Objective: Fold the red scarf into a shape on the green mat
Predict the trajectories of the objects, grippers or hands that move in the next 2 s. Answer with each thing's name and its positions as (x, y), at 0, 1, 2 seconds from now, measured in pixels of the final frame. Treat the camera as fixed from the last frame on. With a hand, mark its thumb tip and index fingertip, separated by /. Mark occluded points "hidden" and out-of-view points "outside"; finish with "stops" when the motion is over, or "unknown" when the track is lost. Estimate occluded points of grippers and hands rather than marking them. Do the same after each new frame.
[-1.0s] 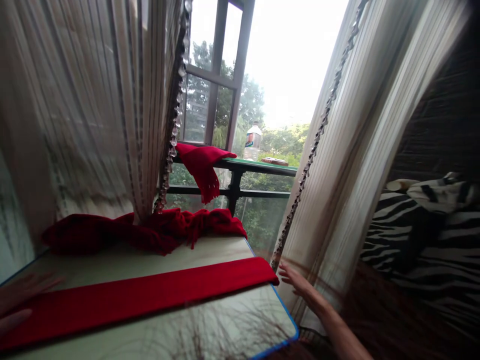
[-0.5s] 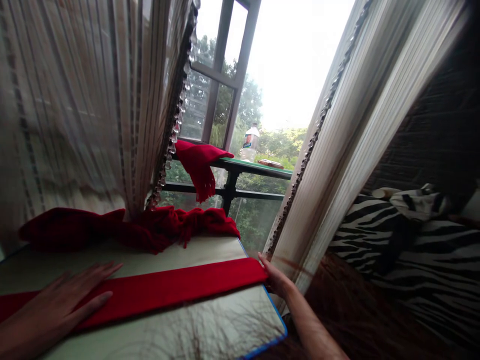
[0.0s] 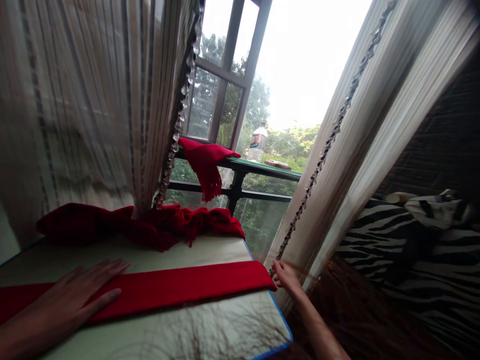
red scarf folded into a long strip: (143, 292) (137, 287) (132, 283)
left hand: (112, 290)/(126, 264) (79, 302)/(98, 273) (276, 280)/(273, 249)
right hand: (273, 257)/(269, 266) (222, 271)/(224, 256) (179, 276)/(186, 254)

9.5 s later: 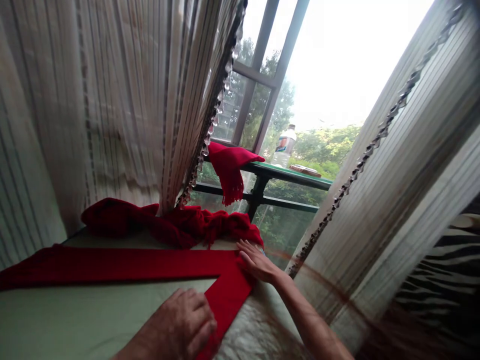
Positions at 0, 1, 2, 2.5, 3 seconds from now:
red scarf folded into a long strip: (187, 264) (219, 273) (194, 261) (189, 263) (188, 264)
left hand: (214, 319)/(216, 326) (247, 269)/(238, 268) (232, 318)/(239, 297) (217, 269)/(223, 257) (217, 269)/(223, 257)
right hand: (241, 254)/(237, 244) (250, 246)/(245, 242) (257, 224)/(246, 221) (245, 238)/(249, 241) (241, 240)/(247, 246)

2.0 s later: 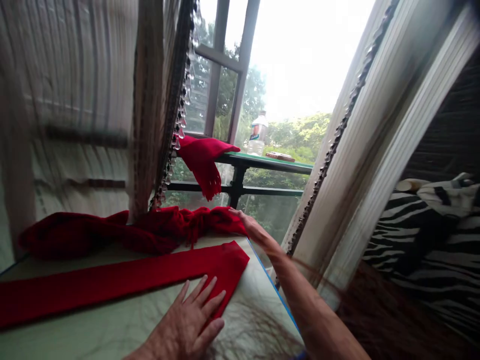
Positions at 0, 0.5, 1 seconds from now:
left hand: (219, 317)/(226, 293) (201, 270)/(207, 256) (201, 270)/(207, 256)
right hand: (237, 216)/(227, 215) (228, 232)/(234, 235) (225, 235)/(231, 240)

